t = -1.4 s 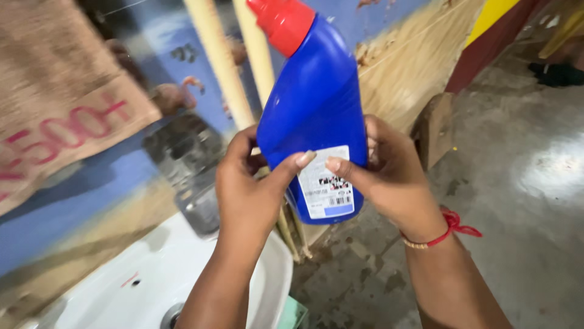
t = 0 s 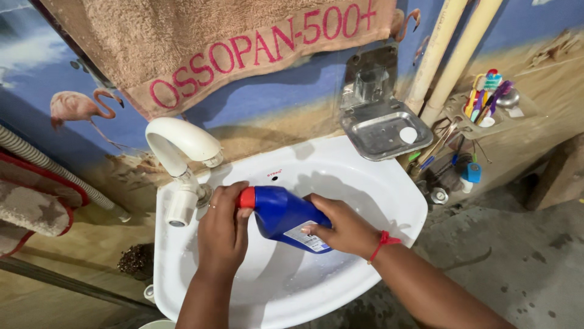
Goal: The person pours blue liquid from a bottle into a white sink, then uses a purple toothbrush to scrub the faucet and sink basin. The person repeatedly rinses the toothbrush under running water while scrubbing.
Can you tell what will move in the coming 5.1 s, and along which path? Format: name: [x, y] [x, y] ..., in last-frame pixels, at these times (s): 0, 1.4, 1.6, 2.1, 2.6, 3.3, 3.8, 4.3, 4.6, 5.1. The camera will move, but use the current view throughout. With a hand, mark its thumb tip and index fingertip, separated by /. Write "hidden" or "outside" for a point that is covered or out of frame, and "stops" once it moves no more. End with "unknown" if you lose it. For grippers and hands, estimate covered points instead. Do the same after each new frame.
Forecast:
blue cleaner bottle: [292, 219] [275, 218] [276, 213] [279, 199] [289, 183] [258, 174] [312, 159] [284, 166] [255, 172] [232, 202]
red bottle cap: [245, 197] [215, 213] [213, 204] [202, 214] [183, 249] [195, 242] [191, 241] [191, 241] [190, 242] [161, 246]
left hand: [247, 205]/[243, 188] [204, 205]/[213, 207] [211, 217]/[199, 197] [204, 211]/[205, 204] [196, 244]/[187, 238] [210, 239]/[197, 235] [208, 236]/[195, 233] [206, 237]/[193, 235] [204, 238]/[192, 235] [172, 238]/[160, 233]
right hand: [301, 230]/[302, 209] [308, 228]/[309, 208] [307, 227]/[308, 206] [307, 220]/[309, 195] [334, 200]/[303, 161] [294, 173]/[258, 157] [353, 162]/[319, 141] [321, 170]/[289, 146] [292, 169]/[259, 150] [275, 200]/[241, 177]

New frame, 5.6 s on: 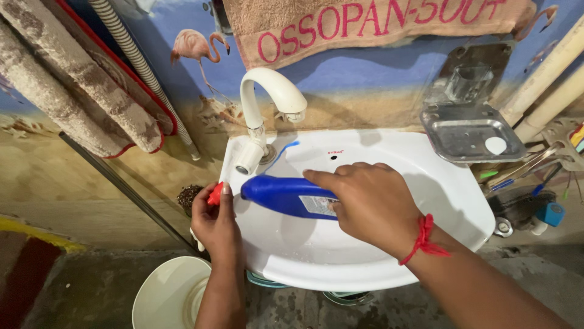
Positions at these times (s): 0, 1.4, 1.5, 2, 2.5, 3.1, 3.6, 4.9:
blue cleaner bottle: [297, 198] [507, 258] [517, 252] [478, 217] [388, 206] [488, 144] outside outside
red bottle cap: [217, 194] [303, 196] [303, 199] [291, 196] [266, 196] [290, 192] [323, 186] [333, 184]
left hand: [224, 188]/[217, 184] [318, 196]/[305, 187] [318, 199]/[305, 190] [307, 199]/[293, 188] [281, 196]/[268, 186] [306, 194]/[293, 184] [339, 190]/[326, 179] [349, 189]/[338, 176]
right hand: [340, 204]/[306, 173] [558, 273]/[538, 225] [567, 269]/[548, 221] [539, 245]/[518, 201] [445, 230]/[420, 189] [538, 167]/[521, 127] outside outside

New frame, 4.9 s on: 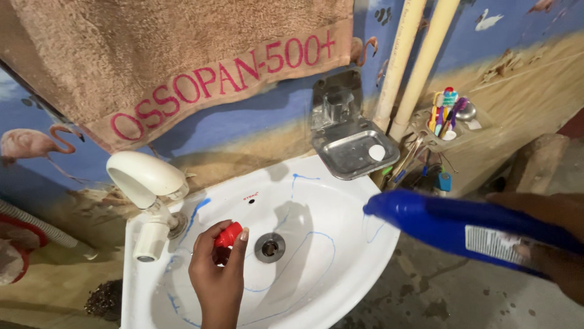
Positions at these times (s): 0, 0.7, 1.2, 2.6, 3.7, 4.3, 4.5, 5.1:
blue cleaner bottle: [467, 231] [433, 119] [390, 155] [252, 117] [170, 180] [87, 223] [70, 235] [234, 310]
red bottle cap: [228, 235] [224, 238] [233, 222] [150, 288] [148, 296] [127, 315] [113, 328] outside
left hand: [245, 234]/[231, 224] [240, 237]/[225, 228] [249, 222]/[235, 213] [170, 281]/[147, 277] [166, 289]/[146, 284] [146, 306]/[124, 303] [134, 315]/[110, 313] [114, 318]/[92, 317]
right hand: [512, 239]/[493, 200] [489, 140]/[471, 102] [440, 163]/[424, 145] [304, 119]/[255, 66] [237, 169]/[188, 129] [188, 212]/[148, 196] [169, 228]/[137, 214] [300, 296]/[254, 265]

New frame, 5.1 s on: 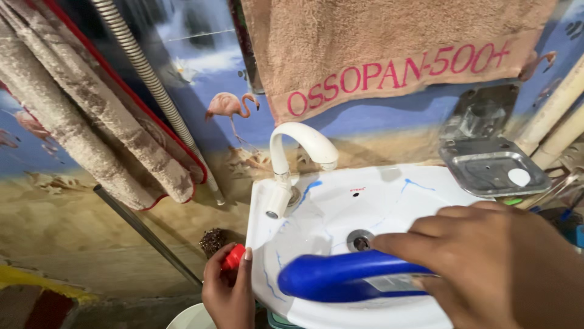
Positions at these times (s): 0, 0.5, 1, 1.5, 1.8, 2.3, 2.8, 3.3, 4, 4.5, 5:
blue cleaner bottle: [360, 277] [464, 239] [464, 232] [430, 244] [425, 247] [426, 244] [426, 240] [433, 236] [438, 258] [486, 229] outside
red bottle cap: [235, 257] [276, 243] [321, 219] [344, 199] [341, 200] [336, 198] [336, 197] [355, 190] [364, 192] [420, 152] outside
left hand: [247, 252]/[232, 246] [289, 243]/[275, 232] [328, 220]/[325, 211] [353, 204]/[353, 186] [324, 195]/[333, 178] [319, 196]/[334, 203] [320, 186]/[339, 202] [346, 181]/[359, 186] [370, 191]/[370, 186] [443, 213]/[425, 166] outside
right hand: [430, 286]/[385, 245] [524, 255]/[486, 220] [487, 259]/[491, 221] [469, 274]/[467, 227] [461, 274]/[456, 230] [464, 269]/[458, 227] [466, 264]/[463, 226] [470, 263]/[467, 222] [465, 292]/[445, 248] [514, 263]/[516, 223] outside

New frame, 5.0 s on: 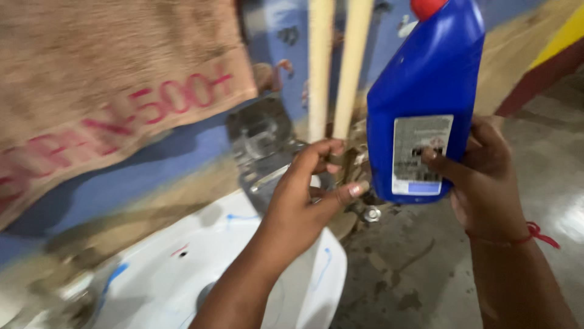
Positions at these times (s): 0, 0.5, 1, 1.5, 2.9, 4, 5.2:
blue cleaner bottle: [424, 105] [484, 83] [418, 85] [402, 83] [409, 88] [400, 93] [400, 93]
red bottle cap: [427, 7] [432, 10] [435, 12] [416, 12] hidden [417, 12] [417, 12]
purple toothbrush: [346, 129] [346, 129] [346, 129] [346, 129] [346, 129] [346, 129] [318, 145]
left hand: [360, 190]/[340, 144] [454, 139]/[441, 107] [417, 141]/[419, 106] [400, 140]/[391, 105] [348, 132]/[354, 109] [364, 157]/[361, 125] [310, 151]/[311, 146]
right hand: [427, 157]/[444, 121] [476, 111]/[512, 93] [428, 109]/[455, 93] [402, 127]/[430, 107] [394, 131]/[432, 108] [418, 151]/[422, 144] [324, 165]/[322, 159]

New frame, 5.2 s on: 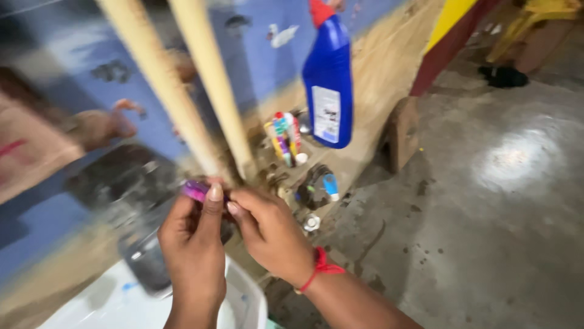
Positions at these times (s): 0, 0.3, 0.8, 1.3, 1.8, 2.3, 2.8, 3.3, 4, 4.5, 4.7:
purple toothbrush: [210, 195] [149, 296] outside outside outside outside outside outside outside outside outside
left hand: [214, 194]/[219, 185] [134, 287]/[135, 278] outside outside outside outside outside outside outside outside outside
right hand: [232, 208]/[230, 201] [179, 306]/[173, 303] outside outside outside outside outside outside outside outside outside

